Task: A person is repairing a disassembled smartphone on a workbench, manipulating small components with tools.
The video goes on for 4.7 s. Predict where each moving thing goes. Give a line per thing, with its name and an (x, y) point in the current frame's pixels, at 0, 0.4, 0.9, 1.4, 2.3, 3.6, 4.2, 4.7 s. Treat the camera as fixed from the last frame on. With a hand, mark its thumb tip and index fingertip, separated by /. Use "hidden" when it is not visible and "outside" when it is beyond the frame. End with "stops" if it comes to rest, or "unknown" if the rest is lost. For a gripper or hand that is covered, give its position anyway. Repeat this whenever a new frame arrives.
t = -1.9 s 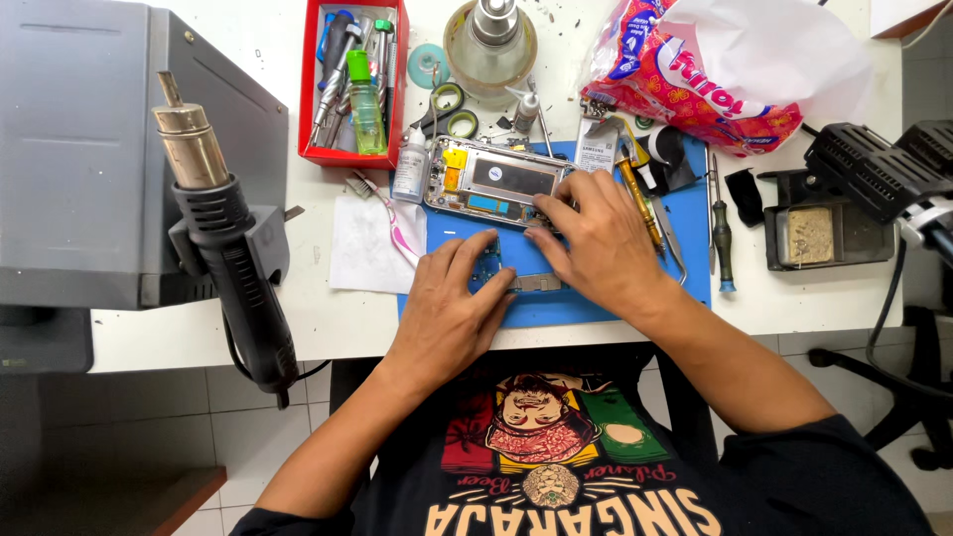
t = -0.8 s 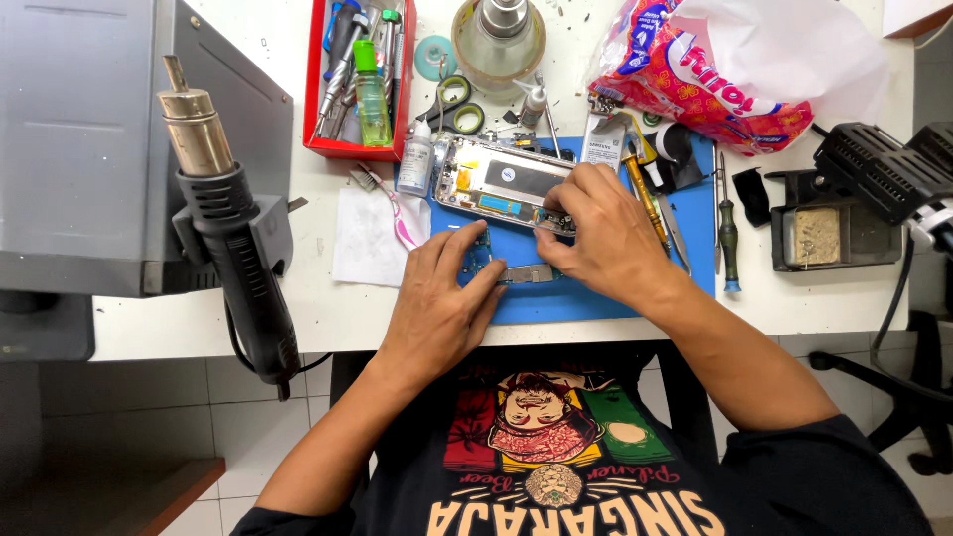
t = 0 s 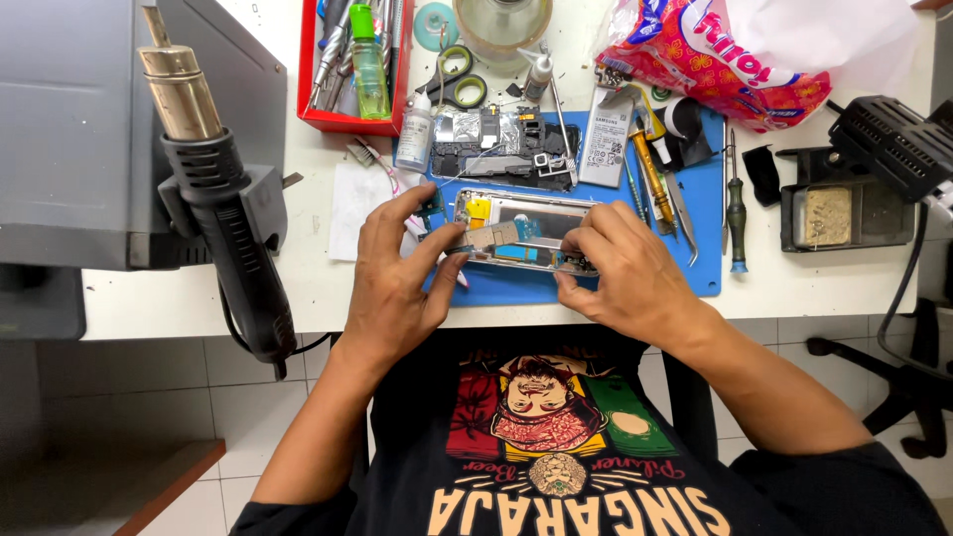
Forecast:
blue phone motherboard: (488, 235) (505, 262) (511, 257) (533, 242) (517, 249) (492, 228) (474, 224) (471, 220)
left hand: (459, 249)/(461, 228) (490, 272)/(494, 252) (512, 268)/(518, 249) (443, 239)/(455, 202) (450, 243)/(457, 218) (492, 254)/(474, 176) (476, 248)/(454, 170) (473, 251)/(448, 166)
right hand: (560, 269)/(569, 250) (566, 278)/(573, 258) (556, 273)/(551, 254) (571, 254)/(572, 240) (557, 258)/(556, 244) (545, 236)/(546, 236) (544, 170)/(550, 160) (546, 183)/(551, 171)

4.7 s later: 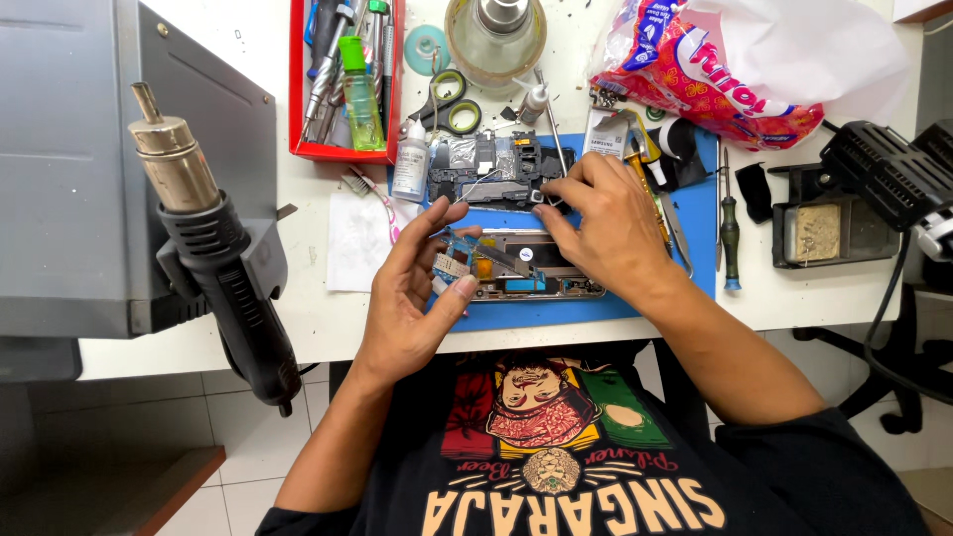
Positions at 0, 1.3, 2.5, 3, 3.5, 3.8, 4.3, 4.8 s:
blue phone motherboard: (472, 256) (494, 249) (497, 261) (493, 265) (492, 268) (488, 261) (499, 255) (502, 253)
left hand: (475, 287)/(447, 203) (480, 295)/(457, 191) (502, 290)/(498, 209) (486, 287)/(494, 208) (484, 289)/(495, 217) (479, 275)/(495, 212) (484, 257)/(485, 210) (483, 259)/(486, 210)
right hand: (542, 206)/(547, 194) (542, 244)/(539, 234) (518, 257)/(515, 261) (503, 262)/(501, 265) (508, 263)/(502, 272) (512, 266)/(497, 266) (524, 248)/(522, 212) (509, 254)/(507, 251)

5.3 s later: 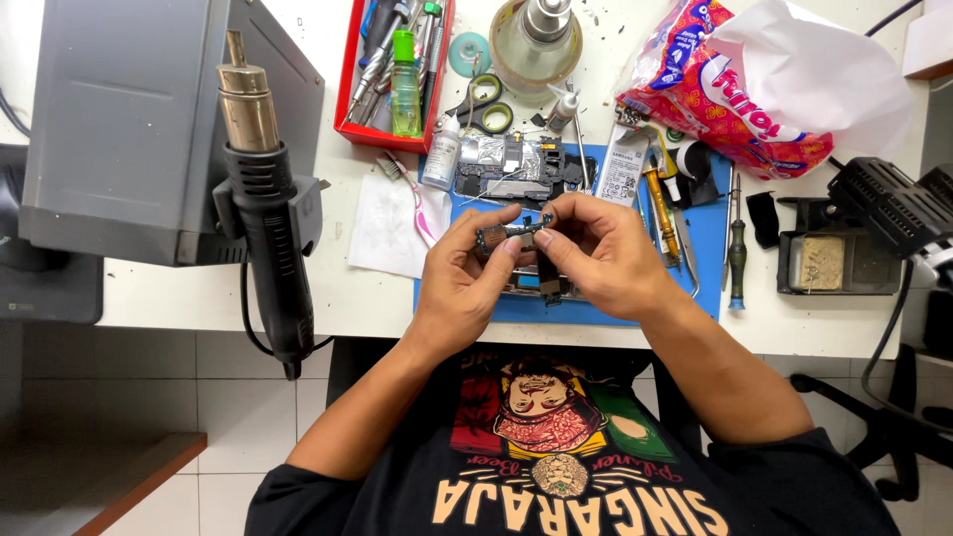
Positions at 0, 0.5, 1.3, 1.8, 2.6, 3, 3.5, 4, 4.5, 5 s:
silver smartphone chassis: (532, 275) (532, 275) (532, 275) (532, 275) (532, 275) (532, 275) (532, 275) (538, 258) stops
blue phone motherboard: (521, 238) (520, 234) (519, 228) (514, 211) (543, 239) (538, 249) (530, 260) (517, 268) stops
left hand: (513, 242)/(517, 201) (512, 236)/(514, 223) (513, 238)/(507, 223) (492, 217)/(491, 202) (469, 217)/(472, 199) (475, 223)/(476, 207) (469, 228)/(471, 207) (474, 233)/(468, 204) (473, 245)/(476, 233) (472, 243)/(475, 231)
right hand: (533, 237)/(530, 237) (536, 238)/(541, 232) (524, 238)/(538, 228) (558, 241)/(542, 239) (573, 256)/(570, 239) (568, 263)/(566, 250) (559, 278)/(559, 263) (545, 286)/(545, 271) stops

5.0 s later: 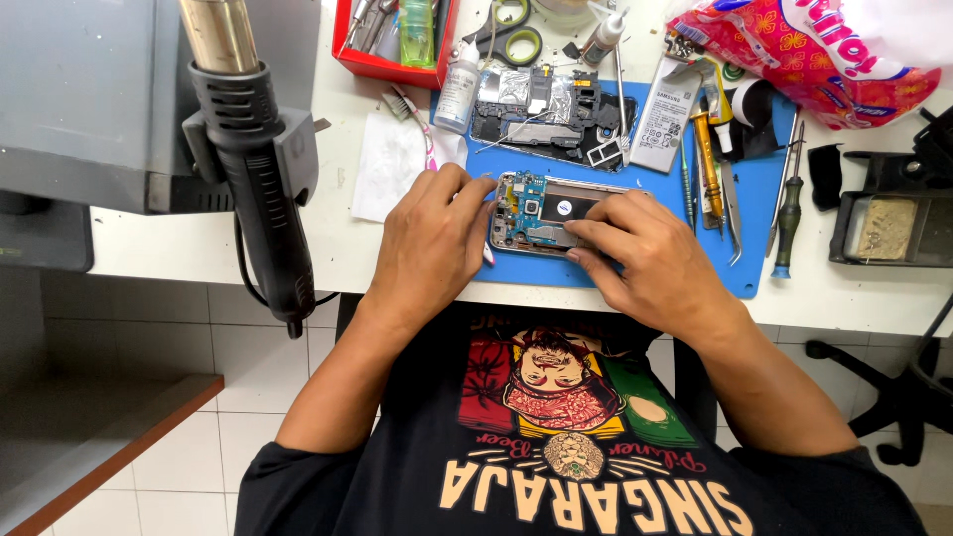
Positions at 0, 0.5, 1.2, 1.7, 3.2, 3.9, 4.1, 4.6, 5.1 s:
left hand: (489, 198)/(493, 184) (489, 200)/(490, 188) (490, 205)/(490, 197) (488, 221)/(498, 214) (484, 220)/(495, 209) (482, 219)/(493, 208) (481, 219)/(492, 208) (484, 225)/(492, 211) (502, 249)/(505, 245)

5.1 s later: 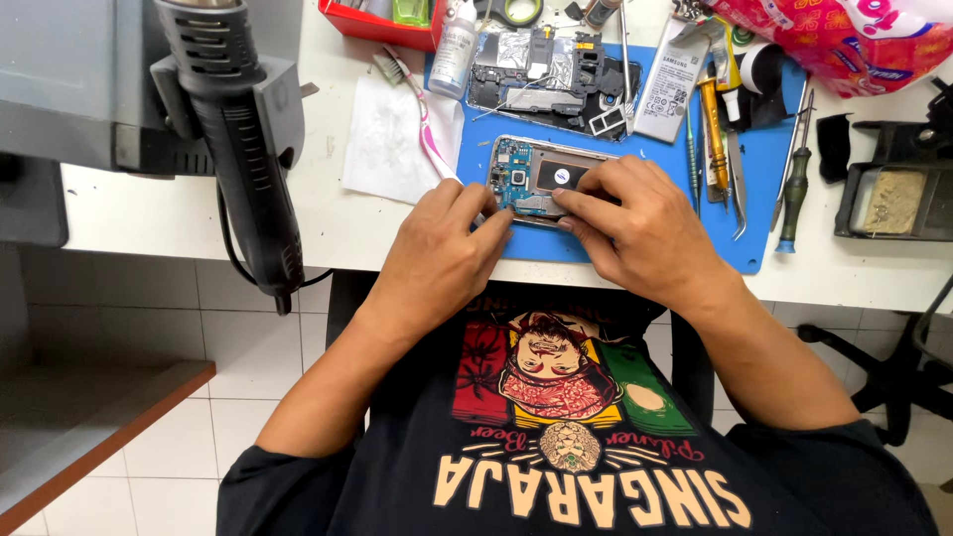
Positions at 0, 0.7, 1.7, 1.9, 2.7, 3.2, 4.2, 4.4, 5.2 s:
blue phone motherboard: (524, 198) (524, 189) (521, 191) (521, 193) (526, 182) (525, 169) (524, 154) stops
left hand: (502, 223)/(505, 219) (507, 221)/(508, 198) (507, 221)/(511, 201) (508, 224)/(509, 198) (539, 215)/(555, 207) (568, 212)/(571, 207) (566, 212)/(564, 208) (565, 211)/(561, 212) (561, 207)/(566, 205)
right hand: (560, 214)/(560, 201) (558, 209)/(558, 194) (551, 215)/(550, 199) (551, 219)/(549, 199) (607, 245)/(620, 208) (612, 242)/(623, 226) (611, 239)/(618, 207) (609, 241)/(617, 213) (606, 251)/(606, 227)

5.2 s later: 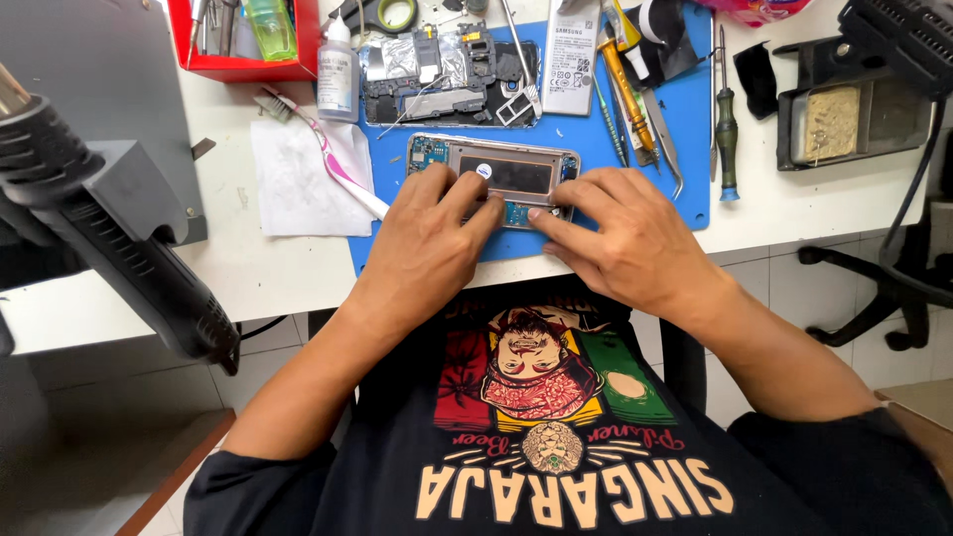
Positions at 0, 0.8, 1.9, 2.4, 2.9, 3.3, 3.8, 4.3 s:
left hand: (489, 206)/(496, 202) (495, 218)/(505, 218) (497, 220)/(509, 212) (507, 226)/(515, 220) (502, 233)/(513, 220) (489, 212)/(506, 202) (497, 215)/(503, 206) (497, 218)/(501, 202)
right hand: (542, 242)/(538, 217) (534, 242)/(535, 218) (545, 237)/(545, 219) (543, 233)/(541, 217) (543, 237)/(536, 215) (542, 236)/(538, 208) (544, 237)/(544, 213) (567, 203)/(559, 181)

